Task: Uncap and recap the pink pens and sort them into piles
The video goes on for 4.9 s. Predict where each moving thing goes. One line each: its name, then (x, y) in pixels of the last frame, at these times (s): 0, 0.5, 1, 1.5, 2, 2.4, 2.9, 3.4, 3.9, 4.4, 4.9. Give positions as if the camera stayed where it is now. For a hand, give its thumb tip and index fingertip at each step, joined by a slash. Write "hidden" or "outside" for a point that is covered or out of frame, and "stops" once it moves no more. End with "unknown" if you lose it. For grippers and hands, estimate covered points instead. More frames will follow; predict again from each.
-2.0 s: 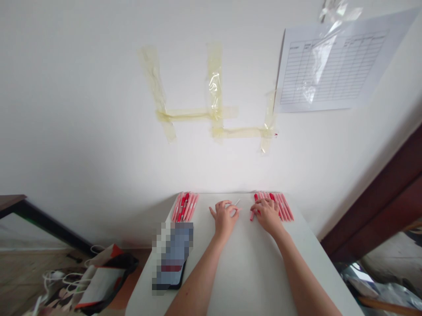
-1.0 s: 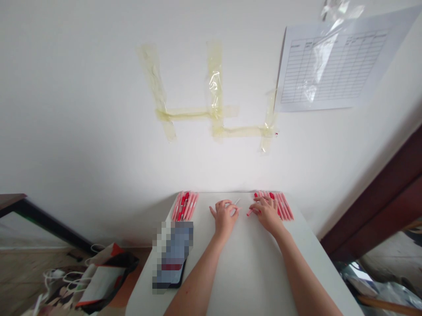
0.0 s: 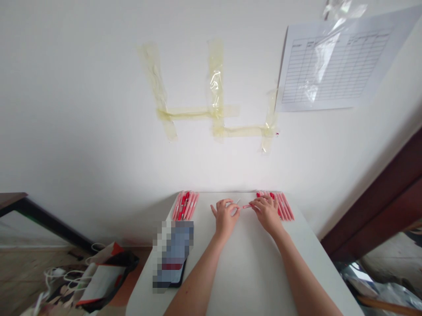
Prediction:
left hand: (239, 211)/(239, 209) (239, 208)/(239, 207) (234, 208)/(233, 201) (231, 209)/(232, 210) (228, 209)/(230, 205) (228, 208)/(231, 205) (232, 210)/(234, 207) stops

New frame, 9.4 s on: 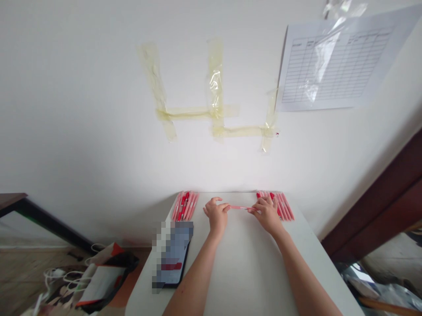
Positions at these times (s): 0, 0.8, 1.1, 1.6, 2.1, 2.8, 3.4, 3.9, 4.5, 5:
pink pen: (240, 207) (252, 203) (264, 207) (263, 209) (264, 207) (263, 207) (264, 206) (275, 198) (288, 200) (289, 205)
left hand: (228, 207)/(230, 206) (236, 210)/(237, 206) (236, 214)/(237, 207) stops
right hand: (248, 210)/(252, 213) (262, 197)/(259, 198) (275, 193)/(272, 197) (278, 196)/(276, 203) (278, 197)/(277, 203) (279, 195)/(276, 202) (272, 200)/(269, 193) (275, 198)/(277, 189) (284, 198)/(286, 196) (284, 198)/(287, 195)

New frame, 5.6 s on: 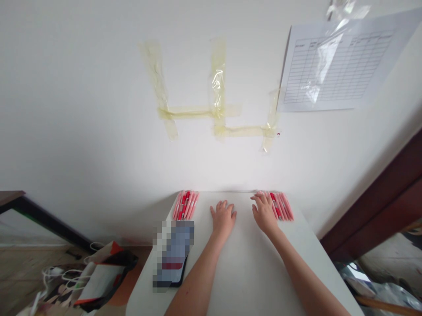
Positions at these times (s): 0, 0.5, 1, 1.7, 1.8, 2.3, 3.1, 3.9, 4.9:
pink pen: (194, 205) (194, 205) (199, 200) (207, 201) (212, 200) (238, 207) (242, 208) stops
left hand: (234, 213)/(234, 206) (213, 205)/(211, 200) (202, 205)/(203, 201) (205, 202)/(206, 201) (209, 202)/(211, 201) (233, 209)/(236, 208) (237, 211)/(237, 209) stops
right hand: (256, 204)/(251, 198) (247, 215)/(240, 210) (247, 215)/(241, 210) (247, 214)/(241, 211) (247, 214)/(241, 210) (247, 211)/(245, 201) (254, 207)/(251, 205) (255, 208)/(252, 205) (255, 206)/(254, 202)

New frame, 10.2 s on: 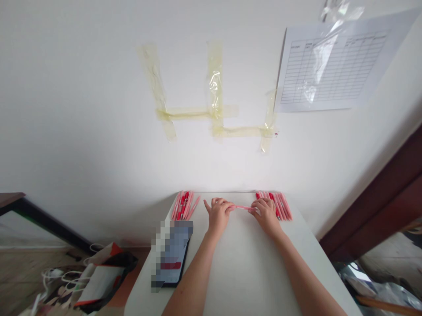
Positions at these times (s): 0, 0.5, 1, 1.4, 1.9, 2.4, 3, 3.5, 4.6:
pink pen: (243, 207) (247, 205) (251, 203) (252, 202) (250, 206) (245, 211) (243, 211) (245, 211) (251, 210)
left hand: (233, 207)/(235, 207) (230, 207)/(232, 205) (226, 206)/(228, 205) (226, 206)/(226, 207) (226, 210)/(226, 208) (237, 217)/(236, 214) stops
right hand: (250, 210)/(251, 208) (254, 207)/(254, 204) (258, 205)/(257, 202) (258, 204)/(258, 202) (256, 206)/(255, 204) (253, 209)/(251, 207) (250, 210)/(249, 207) (252, 209)/(250, 207) (257, 206)/(253, 206)

